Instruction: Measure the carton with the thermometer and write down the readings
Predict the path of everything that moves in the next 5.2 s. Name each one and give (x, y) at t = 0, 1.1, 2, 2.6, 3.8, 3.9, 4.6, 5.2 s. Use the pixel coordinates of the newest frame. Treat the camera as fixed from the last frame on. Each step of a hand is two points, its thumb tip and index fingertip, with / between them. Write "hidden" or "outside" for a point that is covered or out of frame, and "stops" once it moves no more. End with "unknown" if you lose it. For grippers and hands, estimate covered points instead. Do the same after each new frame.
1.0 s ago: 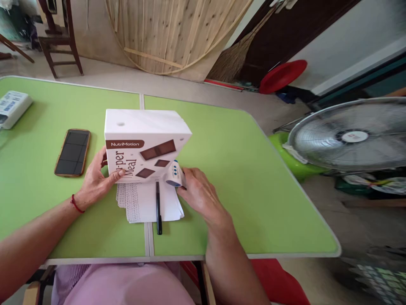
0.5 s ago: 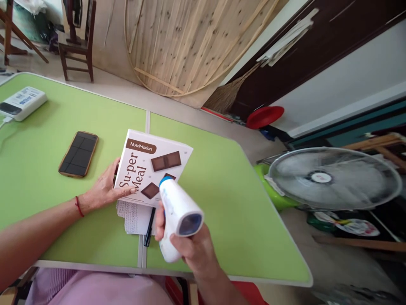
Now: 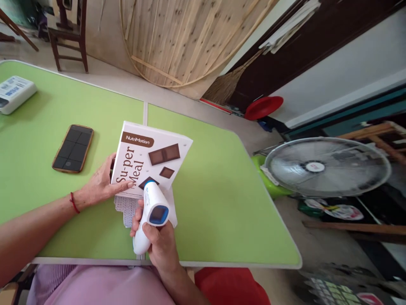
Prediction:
white Super Meal carton: (150, 162) (150, 162) (149, 160) (147, 159) (146, 148) stops
white and blue infrared thermometer: (151, 213) (152, 213) (153, 212) (187, 208) (180, 187) stops
black pen: (151, 218) (151, 218) (151, 218) (151, 218) (151, 213) (149, 214) (171, 194) (169, 203)
left hand: (134, 183)/(126, 159) (134, 183)/(125, 158) (133, 184)/(123, 158) (133, 181)/(121, 157) (130, 173)/(114, 142) (130, 172)/(107, 141) (134, 217)/(139, 210) (133, 220)/(132, 206)
right hand: (141, 224)/(136, 208) (141, 222)/(136, 212) (140, 222)/(135, 208) (182, 222)/(177, 205) (158, 193)/(151, 199) (155, 195)/(152, 201) (147, 191)/(146, 190) (147, 191)/(149, 196)

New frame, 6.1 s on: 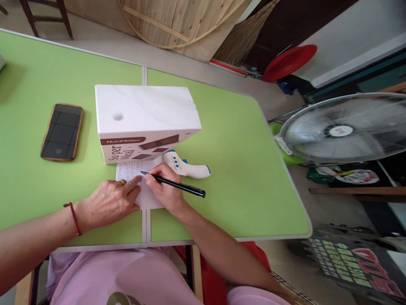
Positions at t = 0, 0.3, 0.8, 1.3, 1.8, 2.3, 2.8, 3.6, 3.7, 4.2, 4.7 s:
white and blue infrared thermometer: (184, 167) (184, 167) (184, 167) (184, 167) (184, 167) (184, 167) (184, 167) (184, 167) (184, 167) (184, 167) (174, 163)
black pen: (174, 184) (172, 184) (173, 185) (173, 184) (177, 184) (177, 183) (175, 184) (182, 195) (183, 197) (163, 195) (155, 200)
left hand: (136, 203)/(134, 192) (135, 203)/(133, 191) (135, 203)/(133, 191) (135, 204)/(134, 190) (134, 204)/(133, 191) (134, 204)/(133, 191) (134, 203)/(134, 191) (135, 202)/(133, 192) (134, 202)/(132, 192) (132, 191)/(120, 192) (126, 159)/(108, 132)
right hand: (148, 174)/(151, 178) (148, 174)/(150, 179) (149, 175)/(152, 179) (149, 174)/(152, 179) (152, 174)/(155, 177) (152, 175)/(154, 179) (150, 173)/(153, 177) (154, 175)/(154, 180) (160, 175)/(153, 179) (169, 175)/(150, 174) (177, 172)/(161, 162)

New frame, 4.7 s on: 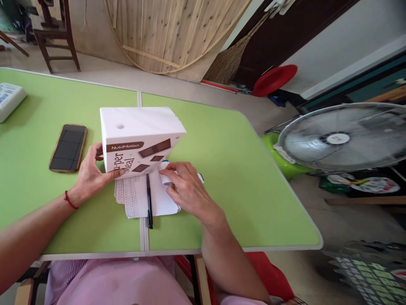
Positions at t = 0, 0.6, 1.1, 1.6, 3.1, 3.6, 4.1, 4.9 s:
white Super Meal carton: (140, 142) (141, 151) stops
white and blue infrared thermometer: (169, 172) (198, 159) (161, 195) (157, 195) (157, 195) (159, 191) (185, 192) (181, 177)
left hand: (125, 169)/(109, 146) (130, 174)/(119, 156) (130, 173)/(123, 157) (131, 178)/(124, 158) (130, 175)/(123, 163) (130, 177)/(123, 161) (131, 177)/(122, 156) (130, 175)/(119, 155)
right hand: (174, 181)/(158, 172) (180, 177)/(184, 164) (152, 211)/(150, 200) (147, 213)/(148, 205) (146, 213)/(154, 208) (158, 214)/(152, 195) (193, 195)/(179, 184) (171, 198)/(161, 198)

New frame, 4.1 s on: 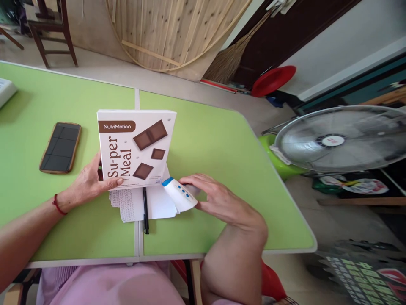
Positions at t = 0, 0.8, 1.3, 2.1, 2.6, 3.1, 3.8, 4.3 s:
white Super Meal carton: (135, 150) (136, 150) (133, 137) (137, 136) stops
white and blue infrared thermometer: (181, 194) (177, 179) stops
black pen: (145, 210) (145, 210) (147, 203) (165, 212) (163, 198) stops
left hand: (125, 179)/(117, 157) (124, 177)/(114, 155) (118, 167)/(109, 151) (132, 211)/(132, 204) stops
right hand: (189, 197)/(175, 186) (166, 201)/(156, 200) (144, 200)/(139, 189) (144, 211)/(144, 207) (144, 191)/(144, 189) (143, 190)/(144, 191) stops

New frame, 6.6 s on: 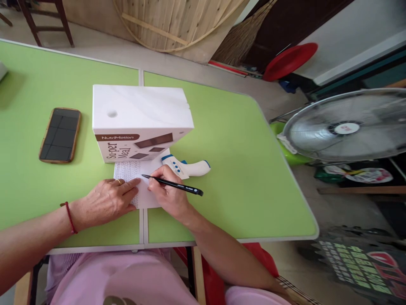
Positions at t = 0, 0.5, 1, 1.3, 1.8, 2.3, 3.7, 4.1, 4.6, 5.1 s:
white Super Meal carton: (140, 122) (140, 122) (140, 122) (140, 122) (140, 122) (136, 127) (132, 135) stops
white and blue infrared thermometer: (184, 168) (184, 168) (184, 168) (184, 168) (184, 168) (175, 168) (152, 184) stops
black pen: (173, 185) (171, 184) (170, 184) (179, 198) (163, 185) (139, 204) stops
left hand: (134, 202)/(132, 194) (134, 203)/(134, 193) (134, 203)/(133, 193) (133, 201)/(131, 194) (125, 177)/(107, 167) (121, 157)/(101, 127) (122, 161)/(119, 148) stops
right hand: (151, 179)/(153, 180) (150, 178)/(151, 179) (149, 178)/(151, 180) (159, 179)/(152, 178) (169, 174)/(154, 165) (190, 170)/(174, 157) (141, 199)/(148, 197) stops

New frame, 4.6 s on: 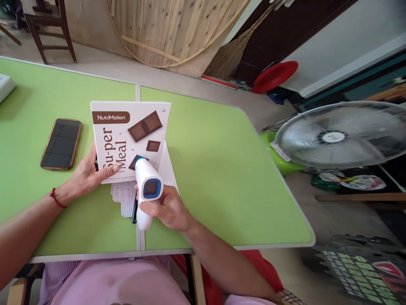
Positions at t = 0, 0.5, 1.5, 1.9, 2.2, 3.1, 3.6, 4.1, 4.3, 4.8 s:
white Super Meal carton: (130, 142) (129, 142) (129, 141) (129, 141) (129, 142) (128, 141) (129, 142) (131, 143) (135, 139) (137, 138)
white and blue infrared thermometer: (147, 189) (148, 189) (148, 189) (150, 188) (167, 195) (174, 174) (173, 173) (179, 174) stops
black pen: (135, 208) (135, 208) (135, 208) (135, 208) (135, 208) (135, 208) (135, 208) (135, 208) (136, 200) (144, 200)
left hand: (120, 167)/(117, 155) (121, 167)/(115, 154) (120, 166)/(115, 155) (121, 166)/(115, 153) (120, 167)/(116, 149) (120, 167)/(114, 149) (121, 167)/(114, 147) (122, 169)/(108, 145) (123, 170)/(108, 146) (116, 173)/(103, 173)
right hand: (137, 205)/(139, 203) (138, 205)/(142, 203) (139, 205)/(142, 202) (146, 206)/(145, 200) (178, 203)/(162, 187) (180, 182)/(174, 170) (185, 181)/(172, 169) (149, 195)/(138, 188) (150, 192)/(135, 183) (150, 191)/(138, 187)

